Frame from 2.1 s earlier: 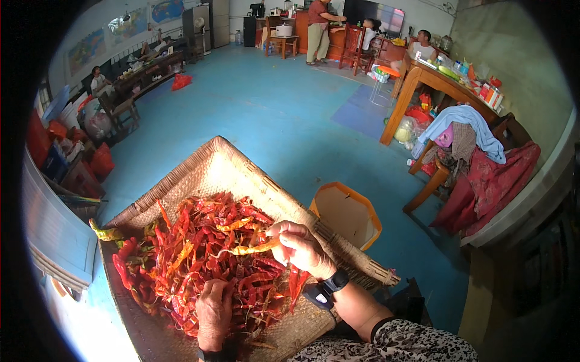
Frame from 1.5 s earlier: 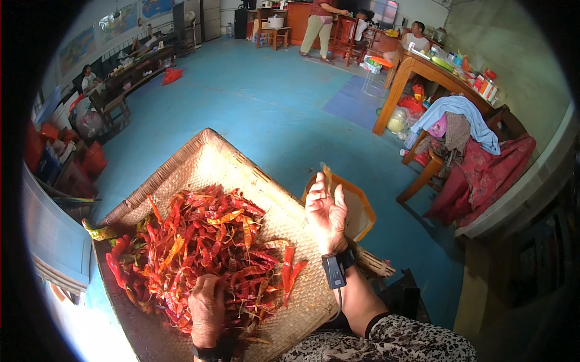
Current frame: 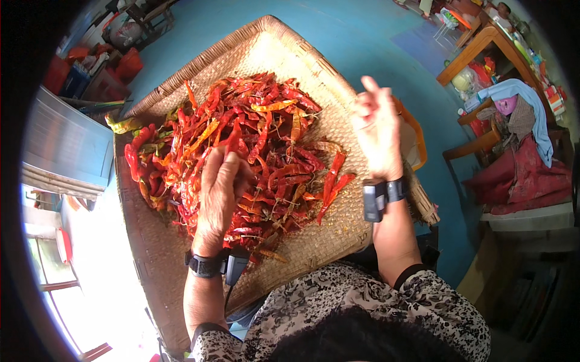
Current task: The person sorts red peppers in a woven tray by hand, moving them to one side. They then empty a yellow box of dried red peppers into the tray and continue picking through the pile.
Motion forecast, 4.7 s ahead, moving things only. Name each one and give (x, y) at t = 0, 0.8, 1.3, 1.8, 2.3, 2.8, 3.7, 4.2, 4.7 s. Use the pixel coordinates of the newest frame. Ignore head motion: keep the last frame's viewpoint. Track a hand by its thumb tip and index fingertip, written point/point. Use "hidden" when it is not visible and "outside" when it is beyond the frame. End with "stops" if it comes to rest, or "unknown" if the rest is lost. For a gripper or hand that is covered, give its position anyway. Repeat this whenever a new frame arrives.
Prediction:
woven bamboo tray: (254, 163) (254, 163) (254, 163) (254, 163) (254, 163) (254, 163) (252, 191) (280, 175) (244, 206)
small red dried pepper: (234, 140) (417, 116) hidden hidden hidden hidden hidden hidden hidden
orange dried pepper: (295, 126) (295, 124) (289, 146) (387, 77) hidden hidden hidden hidden hidden
left hand: (235, 152)/(245, 152) (298, 145)/(290, 132) (280, 153)/(280, 140) (303, 164)/(292, 153) (311, 163)/(306, 159) (243, 252)/(229, 243) (234, 341)/(234, 330) (263, 345)/(258, 336) (244, 340)/(254, 332)
right hand: (387, 92)/(367, 84) (405, 93)/(390, 90) (297, 150)/(287, 139) (383, 81)/(371, 78) (376, 77)/(351, 69) (296, 146)/(287, 137) (312, 140)/(308, 135) (318, 147)/(313, 134) (296, 165)/(288, 154)

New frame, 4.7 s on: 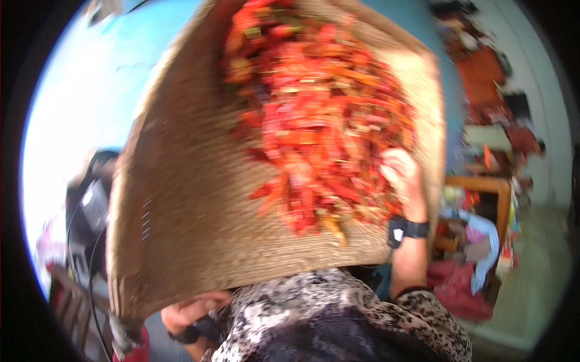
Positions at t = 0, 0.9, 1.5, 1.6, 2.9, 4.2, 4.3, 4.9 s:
woven bamboo tray: (281, 149) (378, 153) stops
long red dried pepper: (419, 214) (419, 214) (419, 214) (419, 214) (419, 214) (419, 214) (419, 214) (413, 193)
left hand: (211, 305)/(220, 296) (375, 212)/(393, 196) (363, 174)/(378, 168) (364, 172)/(379, 164) (375, 173)/(394, 158) (397, 166)/(405, 154) (393, 173)/(401, 164) (386, 186)/(397, 178)
right hand: (384, 167)/(385, 154) (402, 162)/(404, 156) (404, 169)/(404, 161) (404, 169)/(404, 161) (423, 167)/(417, 166) (449, 179)/(438, 172) (460, 182)/(451, 173) (461, 183)/(456, 173)

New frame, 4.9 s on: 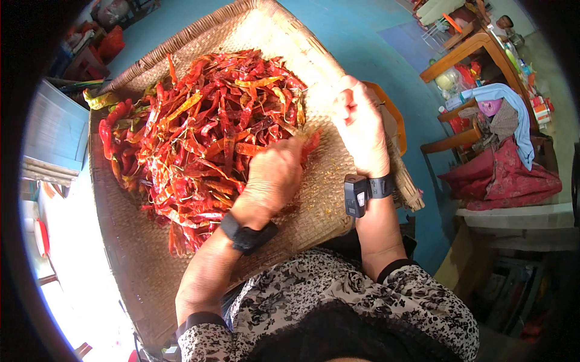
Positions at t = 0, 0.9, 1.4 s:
long red dried pepper: (309, 147) (241, 113) (237, 108)
left hand: (292, 158)/(297, 142) (255, 135)/(253, 121) (242, 126)/(247, 121)
right hand: (368, 83)/(349, 79) (276, 159)/(277, 141) (274, 162)/(279, 150)

